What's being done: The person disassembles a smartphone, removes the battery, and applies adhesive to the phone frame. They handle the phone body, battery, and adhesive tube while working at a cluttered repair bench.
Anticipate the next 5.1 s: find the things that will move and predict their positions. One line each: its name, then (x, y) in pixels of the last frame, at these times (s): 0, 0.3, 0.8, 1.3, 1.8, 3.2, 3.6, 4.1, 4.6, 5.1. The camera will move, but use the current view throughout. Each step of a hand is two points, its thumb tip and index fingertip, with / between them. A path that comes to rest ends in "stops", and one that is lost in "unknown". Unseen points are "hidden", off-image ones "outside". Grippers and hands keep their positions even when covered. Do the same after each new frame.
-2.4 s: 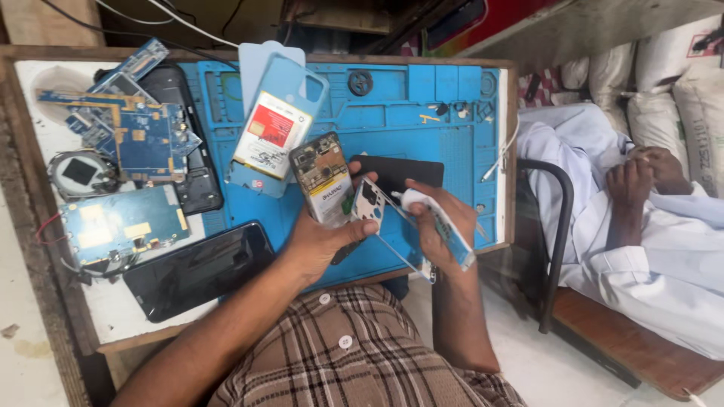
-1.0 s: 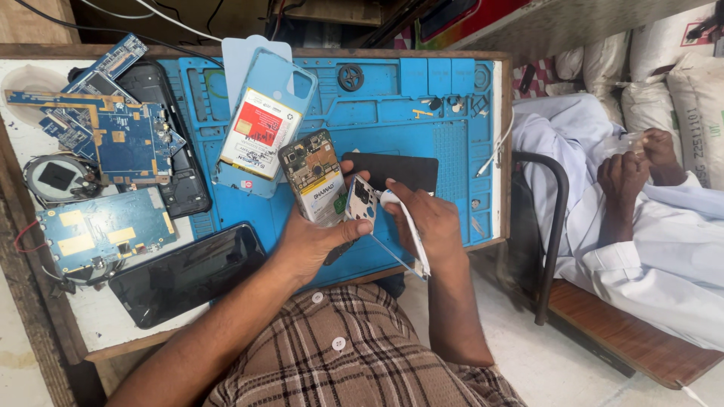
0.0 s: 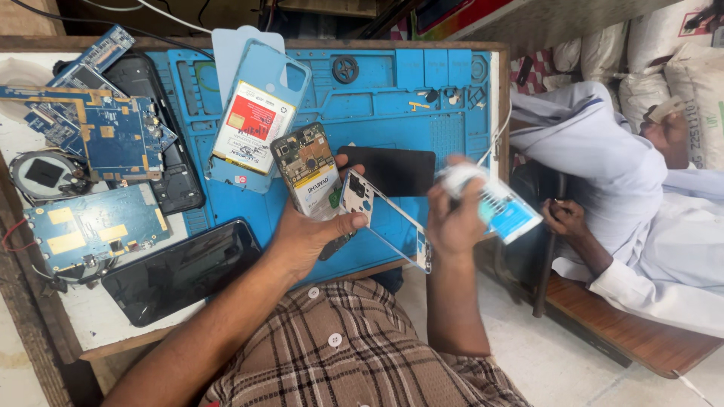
white and blue adhesive tube: (494, 203) (462, 200) (422, 227) (416, 228) (439, 230) (412, 230) (411, 228) (416, 227) (412, 230) (413, 232)
right hand: (465, 176)/(443, 158) (434, 175)/(436, 161) (391, 207)/(397, 184) (388, 206)/(394, 184) (413, 196)/(425, 178) (389, 204)/(393, 184) stops

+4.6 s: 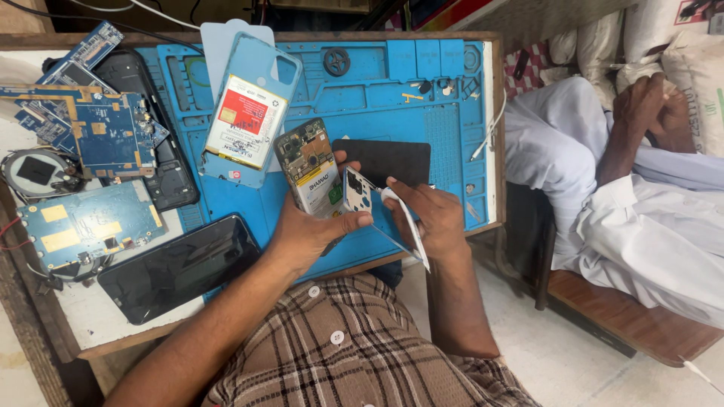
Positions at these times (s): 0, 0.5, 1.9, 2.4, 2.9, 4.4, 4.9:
white and blue adhesive tube: (408, 224) (410, 226) (420, 225) (415, 225) (440, 224) (422, 229) (417, 230)
right hand: (388, 199)/(391, 178) (388, 199)/(392, 178) (392, 201)/(399, 182) (390, 201)/(395, 182) (405, 193)/(413, 179) (395, 201)/(401, 185) (394, 202)/(399, 186)

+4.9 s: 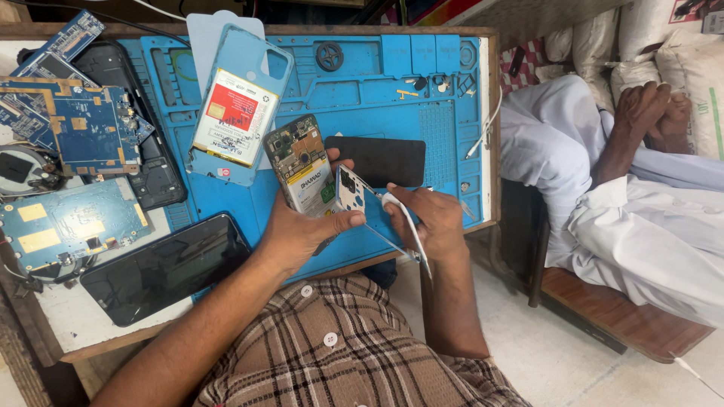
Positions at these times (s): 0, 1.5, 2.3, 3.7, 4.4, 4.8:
opened smartphone body with battery: (302, 168) (315, 167) outside outside (241, 146) (236, 149)
white phone frame: (374, 211) (386, 221) outside (193, 208) (350, 188) (346, 185)
white and blue adhesive tube: (411, 230) (441, 137) (405, 112) stops
thin small pin tool: hidden hidden hidden (317, 116) (344, 145) (335, 136)
left hand: (360, 218)/(335, 154) (362, 225)/(346, 155) outside (109, 249)/(49, 145) (325, 210)/(284, 116) (324, 210)/(278, 120)
right hand: (387, 201)/(392, 185) (451, 154)/(464, 150) (319, 144)/(313, 132) (313, 115)/(320, 109) (358, 148)/(363, 138) (352, 142)/(354, 134)

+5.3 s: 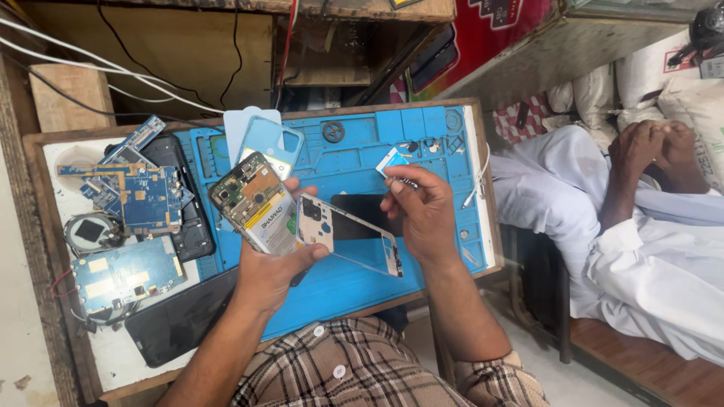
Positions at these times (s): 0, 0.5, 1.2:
right hand: (394, 184)/(392, 172) (411, 182)/(406, 174) (400, 192)/(400, 181)

